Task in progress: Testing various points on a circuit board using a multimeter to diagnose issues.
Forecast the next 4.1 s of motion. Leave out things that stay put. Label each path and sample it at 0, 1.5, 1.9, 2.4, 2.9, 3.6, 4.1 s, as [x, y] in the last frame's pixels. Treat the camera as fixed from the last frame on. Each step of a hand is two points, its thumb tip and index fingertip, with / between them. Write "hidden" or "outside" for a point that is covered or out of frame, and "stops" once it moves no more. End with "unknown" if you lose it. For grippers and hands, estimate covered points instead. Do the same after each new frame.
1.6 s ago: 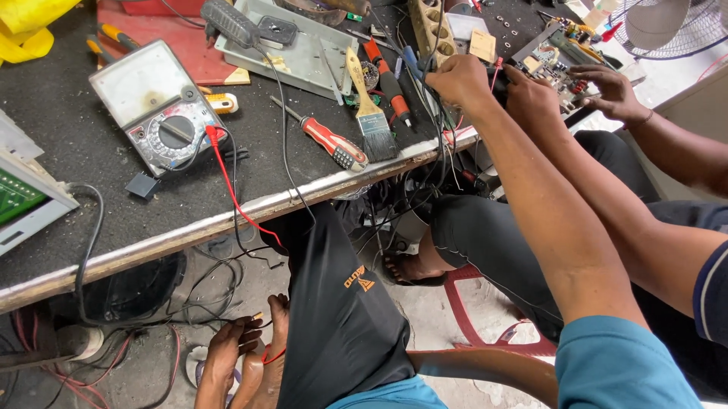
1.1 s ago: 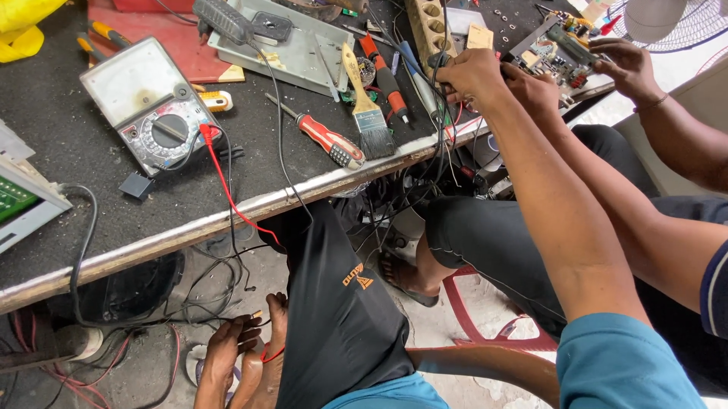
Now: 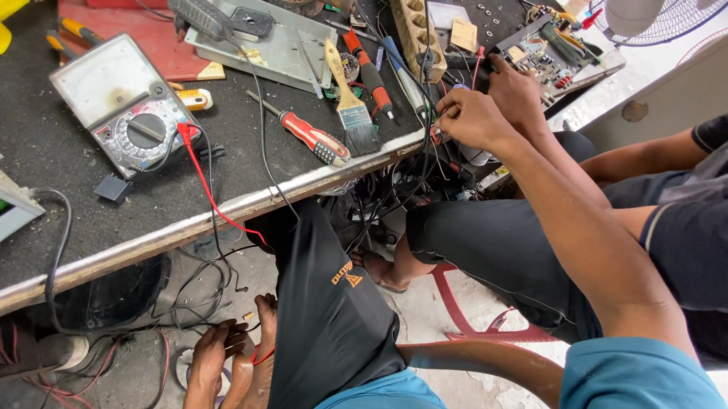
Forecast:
black power plug with cord: [427, 58] [427, 77] [429, 98] [428, 97] [500, 42] outside outside
right hand: [443, 118]/[437, 109] [434, 97]/[434, 90] [437, 102]/[447, 108] [448, 106]/[458, 110] [481, 62]/[486, 55] [345, 7]/outside outside

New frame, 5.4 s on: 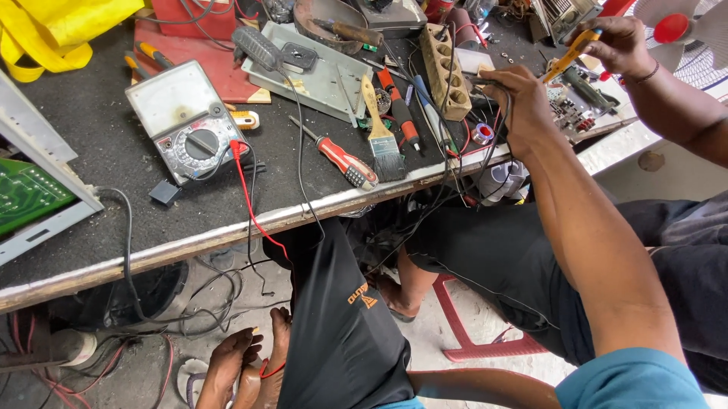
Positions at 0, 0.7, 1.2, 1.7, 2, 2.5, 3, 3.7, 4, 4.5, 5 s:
black power plug with cord: [487, 82] [454, 98] [451, 97] [455, 99] [447, 104] stops
left hand: [249, 335]/[254, 331] [253, 334]/[255, 330] [254, 334]/[257, 329] [251, 338]/[257, 329] [246, 341]/[254, 329] [249, 337]/[255, 329] [248, 336]/[254, 328] [247, 338]/[254, 329] [246, 339]/[253, 329] [252, 336]/[254, 330] [217, 306]/[218, 293]
right hand: [492, 82]/[484, 73] [476, 87]/[462, 90] [483, 89]/[465, 91] [467, 89]/[460, 90] [500, 103]/[491, 93] [201, 155]/[170, 133] [205, 154]/[175, 153] [193, 164]/[197, 144] [183, 146]/[212, 157] [161, 157]/[205, 152] [175, 178]/[202, 124]

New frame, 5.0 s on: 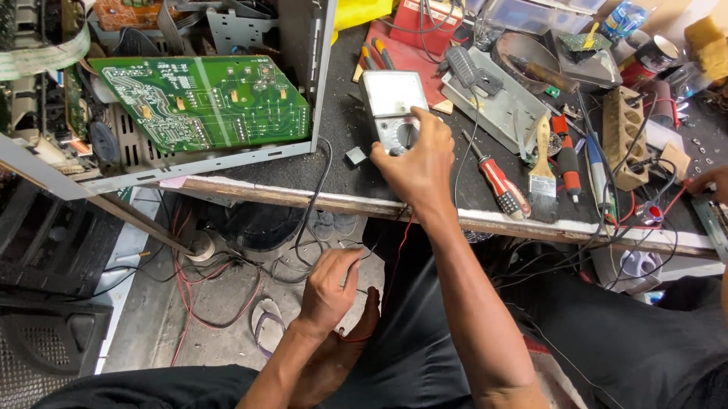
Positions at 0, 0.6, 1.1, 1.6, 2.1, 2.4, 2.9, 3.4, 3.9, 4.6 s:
white analog multimeter: [397, 114] [512, 115] [445, 123] [375, 147] stops
red multimeter probe: hidden hidden hidden [324, 322] [252, 337] [216, 344] [203, 334] [243, 351] [345, 299] [291, 232]
black multimeter probe: hidden hidden hidden hidden hidden [208, 352] [221, 346] [205, 356] [161, 319] [256, 240]
left hand: [358, 262]/[364, 252] [382, 173]/[391, 164] [427, 205]/[436, 196] [298, 313]/[302, 308] [219, 347]/[226, 340] [204, 348]/[211, 335] [187, 315]/[202, 300] [192, 317]/[211, 303] [180, 323]/[184, 300] [260, 300]/[263, 287]
right hand: [381, 149]/[416, 114] [568, 140]/[533, 133] [496, 132]/[465, 134] [363, 171]/[382, 156] [340, 181]/[374, 148] [329, 193]/[372, 152] [237, 366]/[239, 330] [277, 353]/[268, 350] [358, 292]/[350, 295] [267, 237]/[254, 211]

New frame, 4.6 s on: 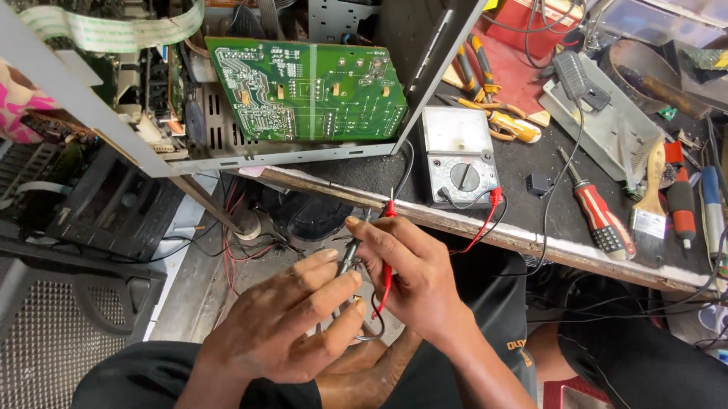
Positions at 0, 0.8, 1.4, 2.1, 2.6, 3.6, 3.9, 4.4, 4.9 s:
red multimeter probe: [388, 248] [410, 198] [398, 181] [412, 172] [409, 173] [420, 141] [416, 137] stops
black multimeter probe: [350, 252] [321, 146] [327, 100] [342, 100] [347, 98] [341, 96] stops
left hand: [349, 319]/[356, 306] [334, 155]/[322, 133] [342, 101]/[331, 90] [358, 97]/[348, 91] [361, 97]/[350, 93] [358, 95]/[345, 91] [359, 95]/[347, 88] [358, 96]/[349, 87] [356, 92]/[343, 84]
right hand: [360, 249]/[352, 219] [408, 229]/[398, 170] [399, 185]/[394, 167] [408, 177]/[408, 155] [404, 177]/[405, 156] [417, 152]/[413, 127] [413, 148]/[413, 122] [409, 147]/[408, 121] [410, 148]/[407, 122]

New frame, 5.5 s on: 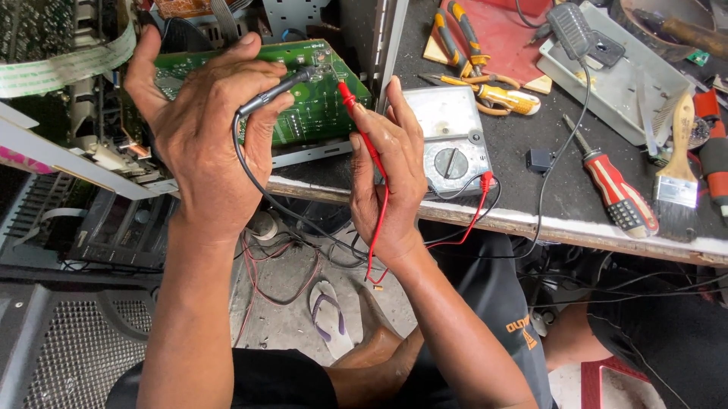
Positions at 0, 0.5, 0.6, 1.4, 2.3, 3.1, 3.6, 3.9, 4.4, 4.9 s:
red multimeter probe: [362, 130] [360, 132] [361, 129] [363, 129] [354, 127] [352, 126] [345, 127] [342, 130] stops
left hand: [285, 88]/[275, 80] [285, 79]/[276, 80] [286, 76]/[275, 78] [287, 75]/[281, 76] [284, 73]/[281, 72] [284, 75]/[277, 74] [288, 76]/[263, 77] [284, 78]/[261, 82] [281, 82]/[259, 87] [281, 83]/[256, 90]
right hand: [362, 140]/[355, 111] [362, 140]/[353, 113] [360, 139]/[352, 113] [362, 139]/[351, 113] [356, 139]/[346, 115] [355, 139]/[344, 115] [345, 139]/[335, 114] [342, 143]/[331, 118] stops

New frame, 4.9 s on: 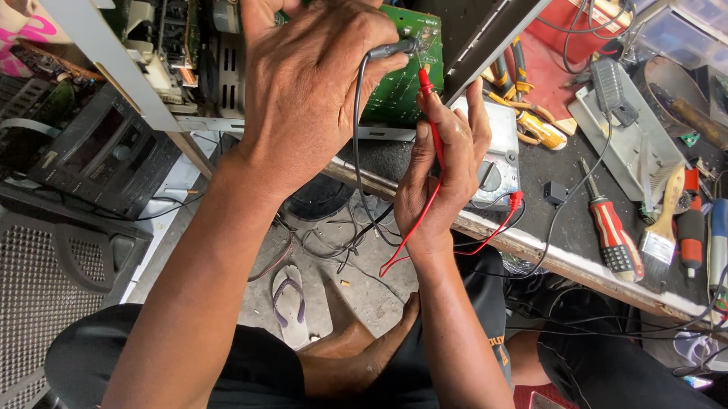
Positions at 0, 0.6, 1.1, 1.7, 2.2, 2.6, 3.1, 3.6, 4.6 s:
red multimeter probe: [432, 116] [438, 119] [404, 178] [377, 180] [376, 183] [375, 184] [378, 185] [378, 185] hidden
black multimeter probe: [390, 50] [390, 50] [373, 91] [270, 244] [266, 252] [283, 234] [281, 242] [290, 243] [292, 244]
left hand: [415, 48]/[386, 48] [412, 47]/[384, 49] [395, 93]/[375, 86] [287, 241]/[277, 237] [273, 257]/[273, 243] [290, 253]/[292, 234] [288, 249]/[297, 233] [296, 251]/[304, 236] [296, 255]/[305, 241]
right hand: [431, 131]/[426, 103] [437, 137]/[432, 107] [401, 185]/[399, 164] [381, 189]/[369, 177] [375, 194]/[365, 178] stops

